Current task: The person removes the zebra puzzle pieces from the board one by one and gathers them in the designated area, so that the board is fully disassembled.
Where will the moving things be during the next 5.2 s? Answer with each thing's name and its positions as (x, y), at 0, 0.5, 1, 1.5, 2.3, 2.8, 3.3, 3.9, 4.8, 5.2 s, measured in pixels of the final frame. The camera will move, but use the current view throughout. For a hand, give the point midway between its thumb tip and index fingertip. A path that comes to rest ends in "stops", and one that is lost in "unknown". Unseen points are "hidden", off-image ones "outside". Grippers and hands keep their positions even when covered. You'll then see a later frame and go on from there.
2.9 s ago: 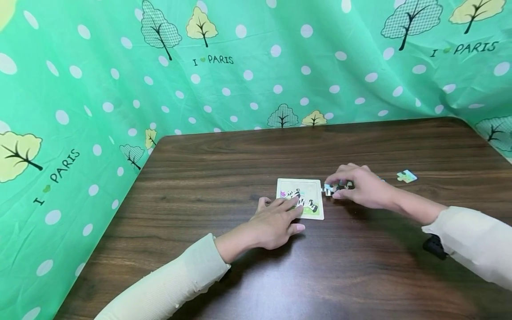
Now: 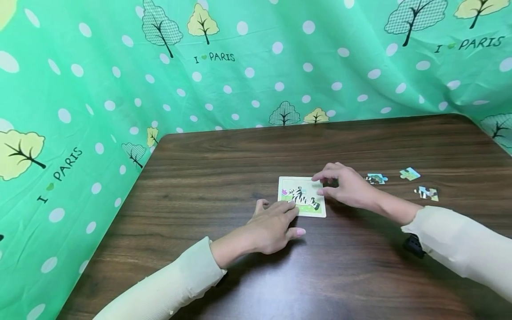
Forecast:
right hand: (323, 188) (308, 194) (308, 194) (306, 194) (306, 195) (307, 194) (307, 194) (307, 193) (305, 194) (315, 190)

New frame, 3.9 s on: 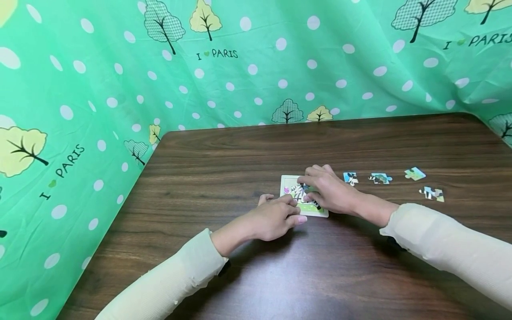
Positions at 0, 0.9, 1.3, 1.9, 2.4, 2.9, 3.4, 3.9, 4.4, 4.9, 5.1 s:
puzzle piece with zebra stripes: (302, 190) (301, 190) (311, 189) (345, 185) (368, 193) (390, 199) (393, 200) (390, 196) stops
right hand: (310, 193) (308, 193) (318, 189) (351, 184) (377, 191) (398, 198) (401, 198) (384, 184) (331, 182) (305, 189) (302, 190)

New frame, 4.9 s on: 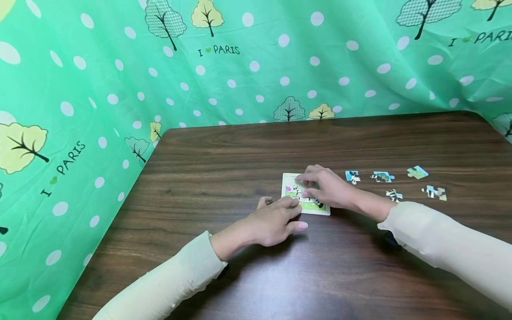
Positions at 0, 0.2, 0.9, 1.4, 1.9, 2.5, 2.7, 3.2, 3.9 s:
puzzle piece with pink patch: (291, 189) (291, 189) (294, 188) (294, 188) (298, 185) (341, 182) (353, 189) (360, 197) (360, 200)
right hand: (307, 188) (304, 188) (305, 191) (305, 191) (308, 187) (352, 183) (365, 190) (372, 199) (370, 200)

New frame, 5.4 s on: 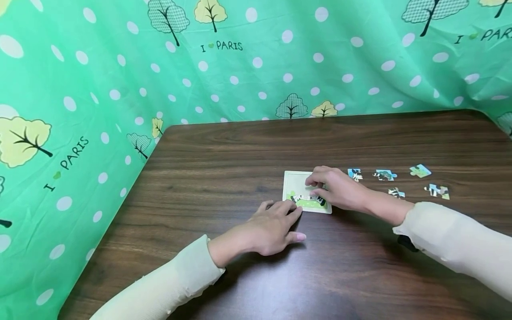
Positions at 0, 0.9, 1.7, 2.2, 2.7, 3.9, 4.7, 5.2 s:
green corner puzzle piece with hoof: (293, 197) (294, 198) (295, 197) (296, 194) (313, 190) (359, 223) stops
right hand: (316, 191) (305, 197) (303, 195) (302, 192) (322, 187) (370, 221) (357, 201) (320, 196)

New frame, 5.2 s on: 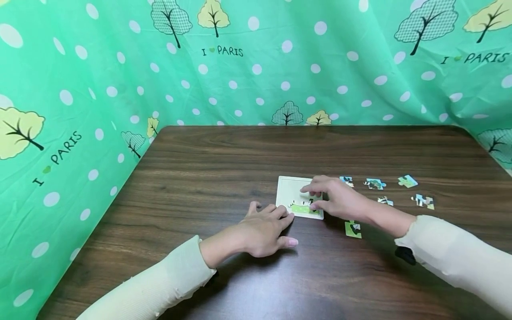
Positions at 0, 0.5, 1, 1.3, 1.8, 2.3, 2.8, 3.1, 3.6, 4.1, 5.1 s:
green edge puzzle piece with zebra legs: (301, 207) (301, 207) (298, 205) (298, 206) (298, 205) (299, 205) (301, 207) (312, 205) (369, 213) (387, 227) (388, 232)
right hand: (313, 201) (302, 207) (304, 209) (303, 208) (305, 209) (304, 209) (306, 212) (317, 210) (374, 217) (394, 232) (327, 205)

